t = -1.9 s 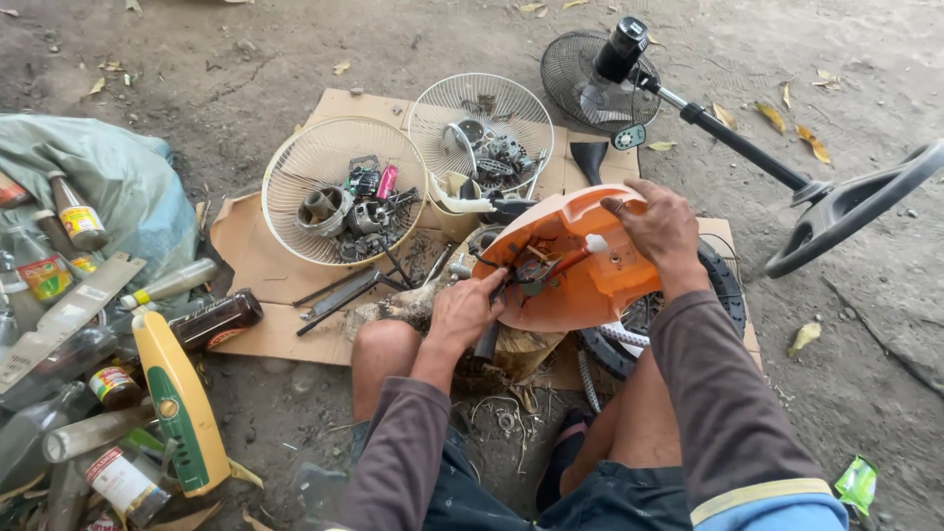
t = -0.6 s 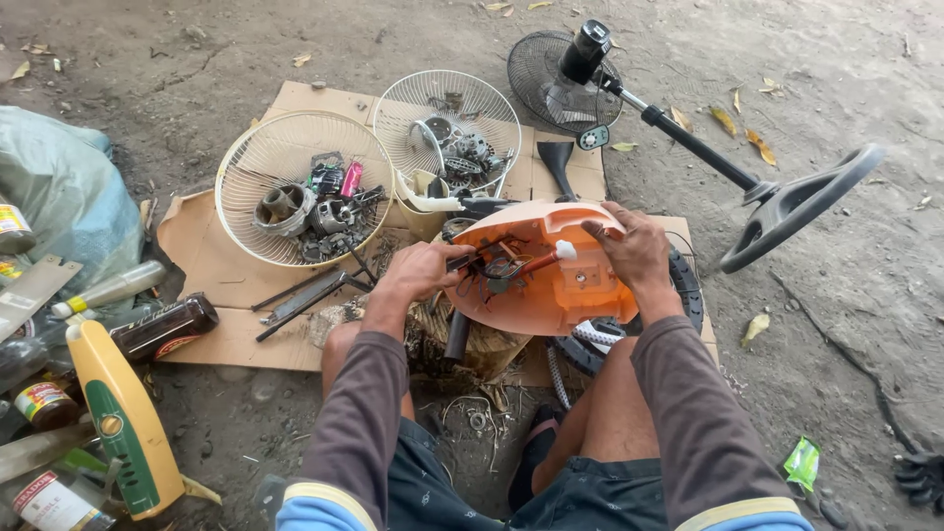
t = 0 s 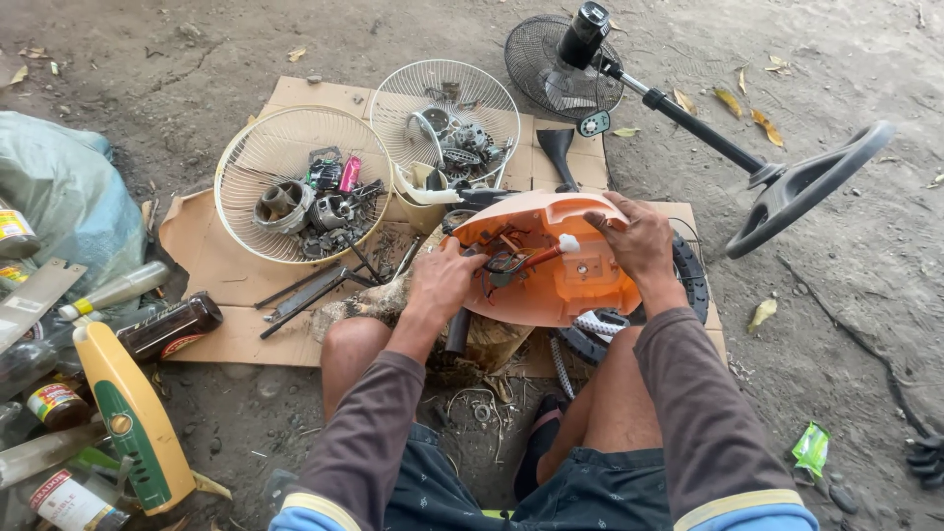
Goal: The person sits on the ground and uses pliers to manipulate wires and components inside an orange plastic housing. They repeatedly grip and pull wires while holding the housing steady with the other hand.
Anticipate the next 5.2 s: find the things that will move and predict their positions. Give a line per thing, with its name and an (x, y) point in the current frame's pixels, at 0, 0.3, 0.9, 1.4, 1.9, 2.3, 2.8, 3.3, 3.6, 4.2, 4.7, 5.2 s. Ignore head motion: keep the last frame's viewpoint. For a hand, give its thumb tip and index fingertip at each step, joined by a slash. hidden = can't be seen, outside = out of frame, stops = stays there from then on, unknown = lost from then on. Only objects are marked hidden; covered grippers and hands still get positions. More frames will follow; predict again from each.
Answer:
small metal pliers: (472, 254) (482, 250) (488, 249) hidden hidden hidden hidden hidden (495, 232) hidden hidden hidden
left hand: (471, 267)/(487, 259) (481, 264)/(479, 252) (483, 254)/(479, 251) (480, 256)/(476, 243) (480, 250)/(484, 236) (483, 237)/(475, 231) (474, 243)/(495, 232) (480, 237)/(489, 230) (494, 229)/(478, 228) (488, 226)/(479, 227) (486, 228)/(482, 223) (486, 241)/(500, 229)
right hand: (584, 213)/(604, 196) (586, 214)/(605, 195) (591, 214)/(610, 193) (595, 213)/(614, 195) (601, 213)/(622, 199) (601, 216)/(625, 203) (605, 218)/(629, 200) (614, 229)/(636, 211) stops

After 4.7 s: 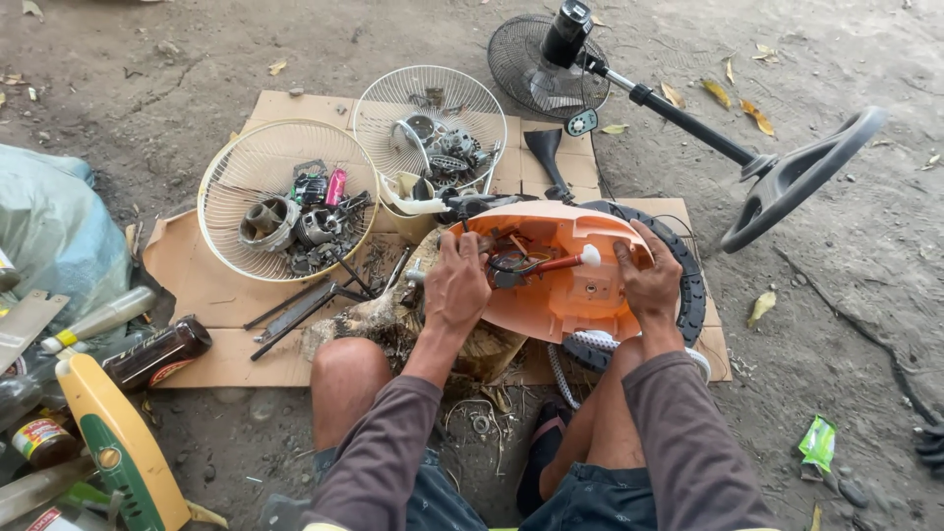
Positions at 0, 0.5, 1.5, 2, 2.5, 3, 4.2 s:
left hand: (479, 248)/(475, 243) (480, 261)/(494, 248) (478, 247)/(464, 248) (474, 250)/(466, 247) (472, 245)/(468, 243) (479, 255)/(483, 247) (473, 252)/(472, 245)

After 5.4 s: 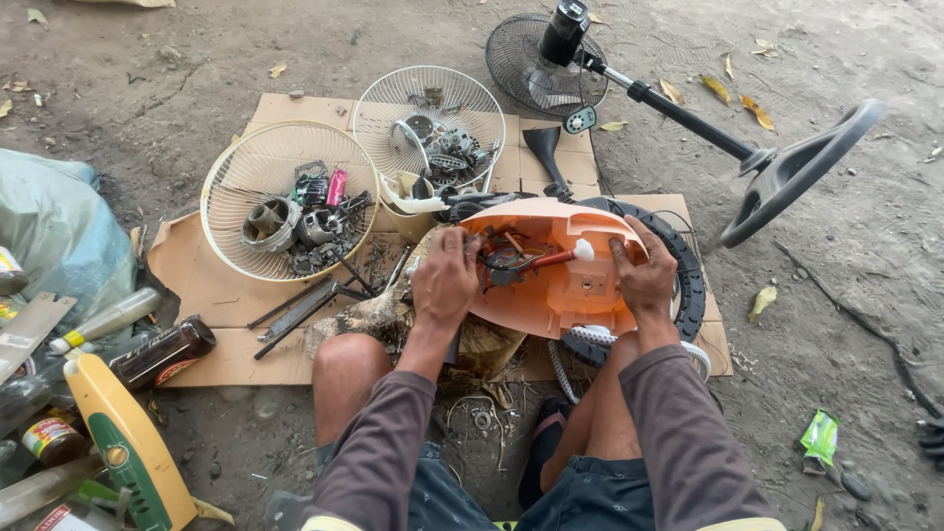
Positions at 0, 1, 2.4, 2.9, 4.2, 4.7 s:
orange plastic housing: (546, 267) (545, 266) (521, 231) (523, 218) (552, 237) (558, 233)
small metal pliers: hidden hidden (439, 238) (448, 241) (508, 277) (489, 282)
left hand: (469, 240)/(464, 236) (466, 256)/(468, 232) (442, 244)/(432, 234) (455, 244)/(435, 248) (520, 278)/(518, 265) (500, 280)/(496, 273)
right hand: (608, 239)/(626, 217) (610, 239)/(628, 217) (607, 222)/(614, 199) (566, 245)/(588, 225) (597, 256)/(612, 236) (604, 252)/(617, 234)

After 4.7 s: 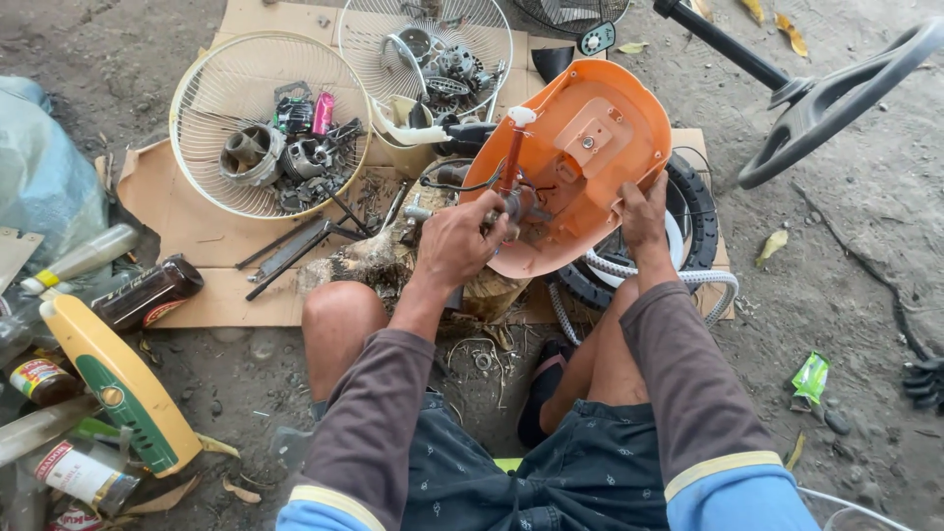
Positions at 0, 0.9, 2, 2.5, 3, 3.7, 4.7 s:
small metal pliers: (491, 221) (506, 247) (518, 233) (519, 231) (520, 223) hidden hidden
left hand: (504, 219)/(499, 211) (510, 255)/(506, 243) (518, 242)/(517, 226) (512, 243)/(520, 227) (519, 231)/(514, 220) (509, 237)/(513, 215) (517, 222)/(498, 216)

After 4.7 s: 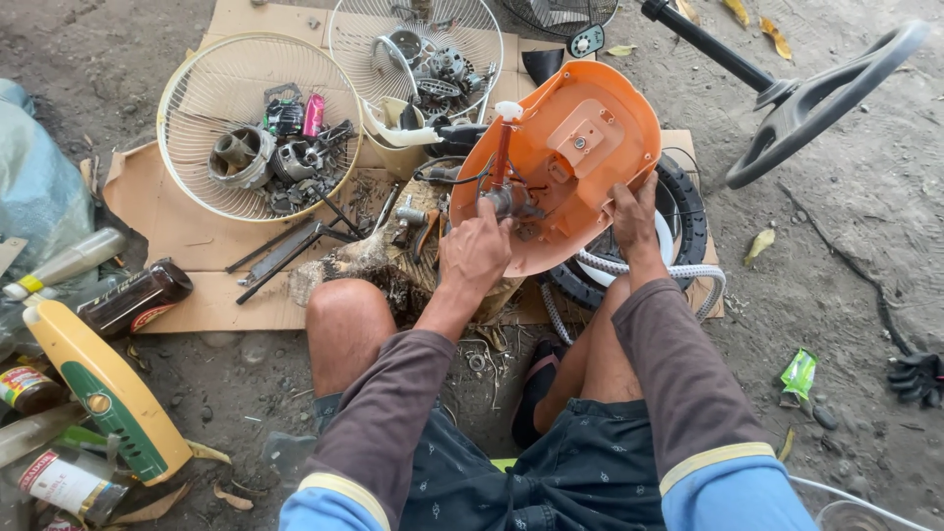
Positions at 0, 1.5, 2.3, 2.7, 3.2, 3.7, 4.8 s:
left hand: (508, 222)/(489, 216) (502, 213)/(476, 209) (488, 222)/(485, 205) (494, 217)/(481, 205) (490, 213)/(479, 209) (482, 215)/(480, 199) (484, 222)/(479, 205)

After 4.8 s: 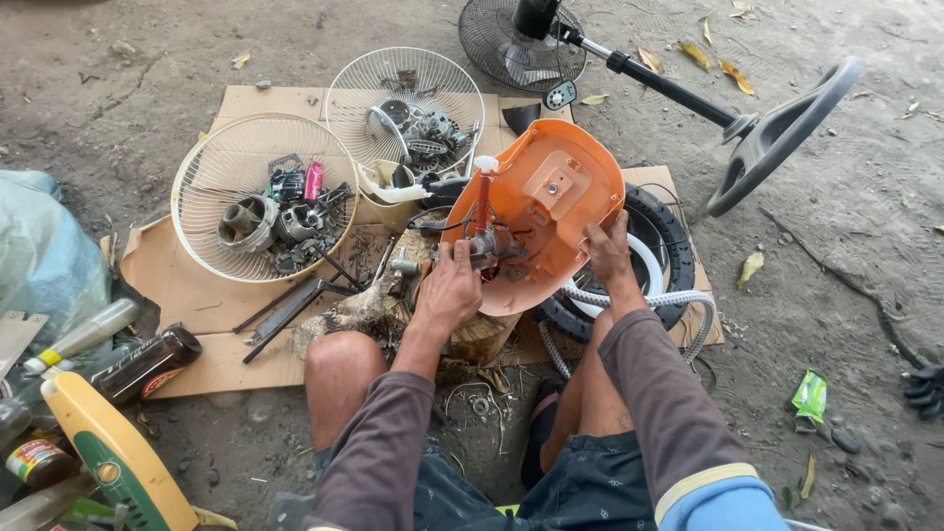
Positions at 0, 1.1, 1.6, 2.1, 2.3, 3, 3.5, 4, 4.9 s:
left hand: (476, 271)/(469, 255) (484, 259)/(462, 267) (478, 263)/(478, 256) (478, 274)/(472, 254) (487, 266)/(473, 260) (485, 259)/(474, 265) (485, 262)/(474, 264) (484, 280)/(476, 260) (478, 270)/(459, 271)

